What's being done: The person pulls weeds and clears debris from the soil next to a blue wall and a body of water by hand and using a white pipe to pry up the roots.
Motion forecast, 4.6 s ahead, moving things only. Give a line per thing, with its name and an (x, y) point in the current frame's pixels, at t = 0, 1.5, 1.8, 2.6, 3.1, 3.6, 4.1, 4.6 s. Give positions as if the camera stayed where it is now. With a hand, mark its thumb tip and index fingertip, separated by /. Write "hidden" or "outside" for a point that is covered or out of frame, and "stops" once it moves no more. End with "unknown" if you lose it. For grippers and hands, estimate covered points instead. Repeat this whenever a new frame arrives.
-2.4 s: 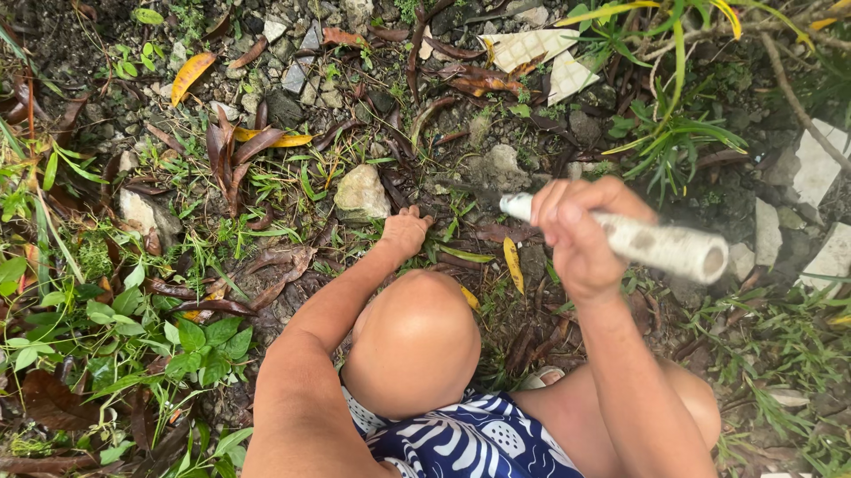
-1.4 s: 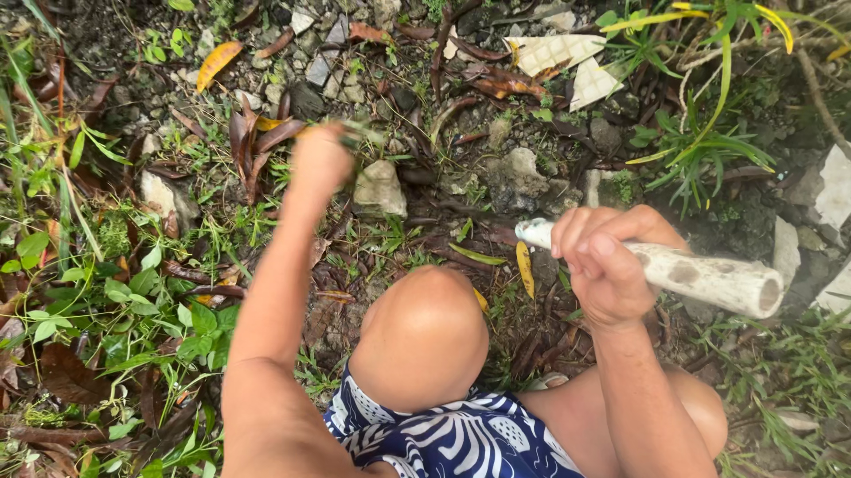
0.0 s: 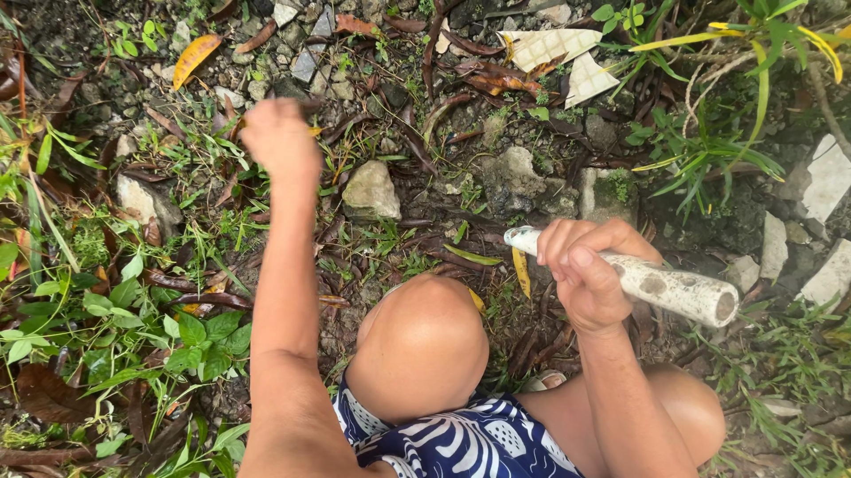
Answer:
white pipe-handled digging tool: (616, 272) (668, 287) (628, 279) (672, 271) (628, 265) (621, 271) (628, 273) (626, 275)
bunch of orange-brown dead leaves: (497, 80) (497, 80) (497, 80) (522, 76) (525, 75) (529, 85) (557, 74) (560, 101)
left hand: (289, 107)/(291, 109) (403, 205)/(398, 189) (426, 146)/(428, 135) (491, 98)/(498, 89) (484, 81)/(482, 69) (482, 98)/(486, 84) (509, 96)/(510, 84) (539, 117)/(542, 113)
right hand: (582, 252)/(581, 265) (631, 266)/(628, 275) (595, 254)/(592, 265) (646, 253)/(641, 263) (591, 241)/(588, 256) (582, 247)/(582, 259) (589, 247)/(588, 259) (592, 254)/(589, 268)

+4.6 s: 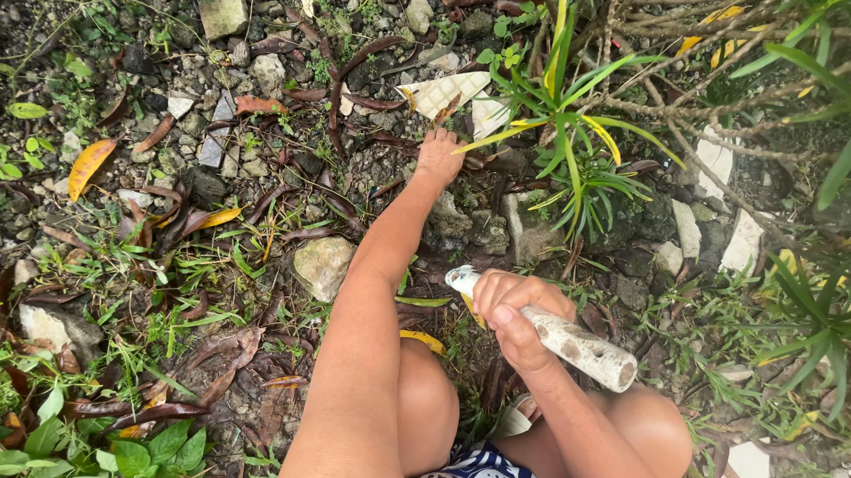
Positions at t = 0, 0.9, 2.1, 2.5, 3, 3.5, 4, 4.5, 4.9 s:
white pipe-handled digging tool: (537, 323) (547, 315) (541, 311) (538, 303) (575, 281) (475, 291) (479, 323) (481, 330) (486, 309)
bunch of orange-brown dead leaves: (459, 149) (463, 137) (427, 149) (430, 153) (319, 174) (205, 221) (82, 271) stops
left hand: (455, 154)/(458, 149) (470, 148)/(470, 145) (418, 156)/(412, 145) (408, 151)/(407, 144) (304, 191)/(291, 185) (82, 242)/(49, 244) (336, 224)/(335, 216) (340, 206)/(341, 198) (338, 206)/(343, 191)
right hand: (500, 310)/(504, 320) (506, 300)/(510, 310) (501, 296)/(505, 305) (499, 291)/(504, 297) (544, 261)/(547, 272) (434, 278)/(448, 288) (436, 311)/(446, 315) (436, 318)/(448, 327) (444, 296)/(453, 308)

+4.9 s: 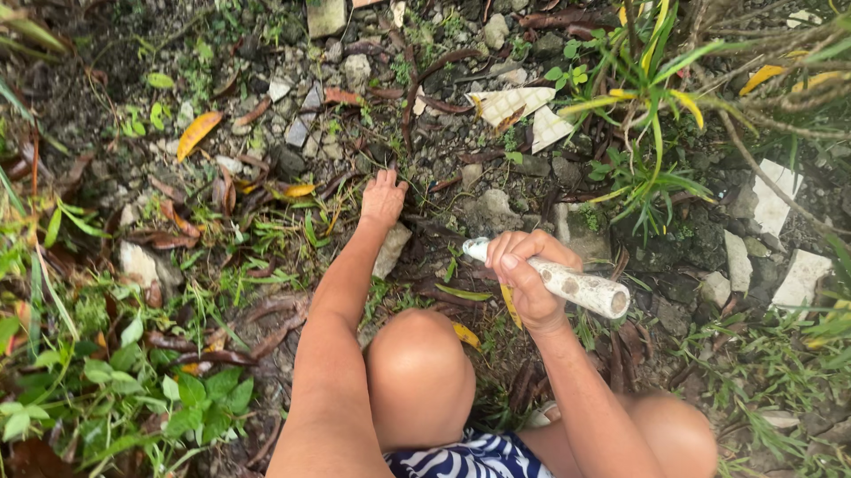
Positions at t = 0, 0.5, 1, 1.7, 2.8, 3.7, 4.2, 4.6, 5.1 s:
white pipe-handled digging tool: (545, 274) (599, 211) (550, 234) (560, 234) (655, 232) (565, 233) (567, 226) (574, 230) (567, 204)
long dark brown dead leaf: (408, 117) (407, 109) (409, 117) (230, 176) hidden hidden hidden hidden hidden
left hand: (396, 197)/(402, 185) (392, 134)/(398, 124) (399, 139)/(394, 133) (249, 202)/(208, 195) (438, 199)/(434, 190) (342, 182)/(335, 179) (367, 154)/(371, 143) (443, 118)/(444, 112) (439, 121)/(439, 112)
right hand: (508, 257)/(514, 270) (562, 191)/(567, 210) (518, 208)/(523, 224) (519, 212)/(525, 226) (632, 204)/(635, 219) (536, 213)/(540, 229) (537, 207)/(541, 223) (547, 208)/(552, 226) (538, 180)/(542, 202)

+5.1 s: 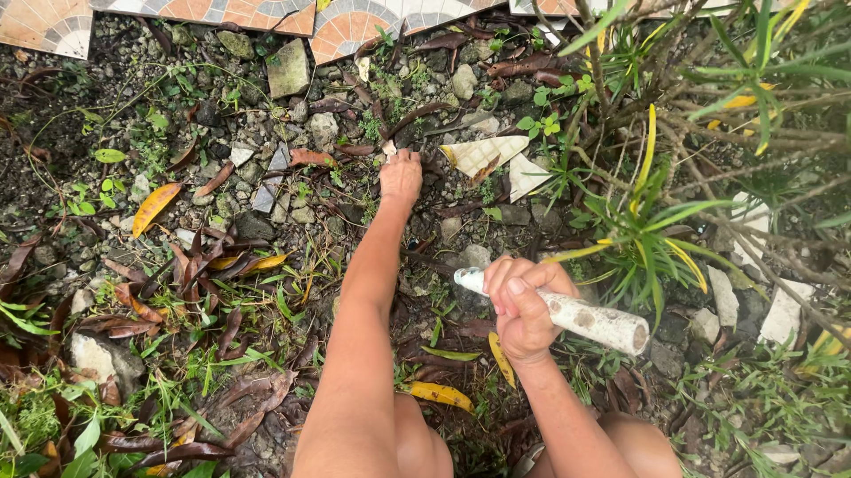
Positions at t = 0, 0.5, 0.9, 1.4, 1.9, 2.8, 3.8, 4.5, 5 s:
white pipe-handled digging tool: (551, 307) (562, 294) (563, 283) (559, 290) (553, 295) (541, 248) (638, 294) (660, 294) (707, 312)
bunch of dark dead leaves and weeds: (415, 117) (415, 117) (413, 116) (380, 140) (352, 139) (395, 201) (145, 281) stops
left hand: (411, 170)/(410, 160) (391, 132)/(383, 118) (387, 136)/(386, 129) (363, 161)/(354, 156) (322, 154)/(316, 149) (367, 218)/(365, 209) (345, 239)/(348, 238) (450, 215)/(449, 202) (448, 217)/(449, 203)
right hand: (517, 283)/(523, 300) (528, 270)/(538, 287) (530, 257)/(538, 275) (526, 264)/(537, 281) (516, 267)/(528, 285) (512, 228)/(518, 240) (627, 273)/(628, 275) (644, 268)/(648, 271) (698, 291)/(693, 294)

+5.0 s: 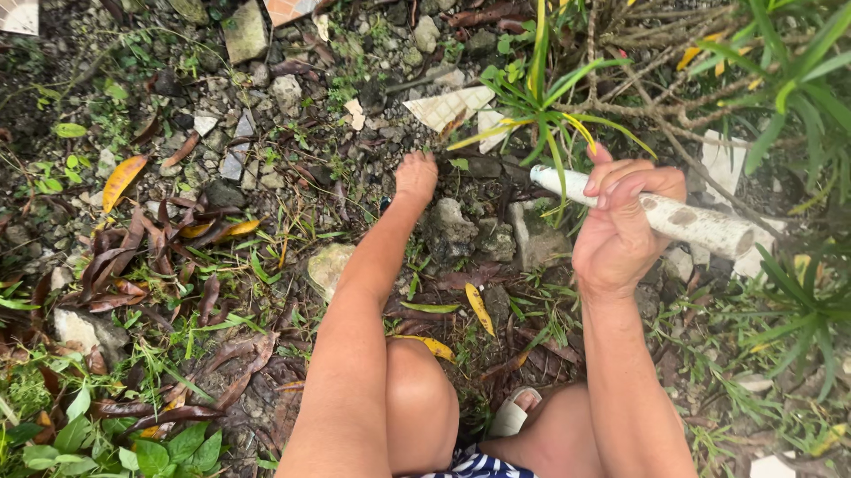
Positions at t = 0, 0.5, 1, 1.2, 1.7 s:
white pipe-handled digging tool: (638, 208) (681, 214) (756, 224) (780, 233) (812, 248)
left hand: (424, 176)/(424, 162) (435, 184)/(434, 171) (502, 190)/(506, 185) (518, 190)/(519, 184) (510, 182)/(502, 175)
right hand: (626, 187)/(628, 195) (676, 183)/(674, 195) (756, 192)/(750, 204) (771, 198)/(772, 209) (807, 215)/(798, 228)

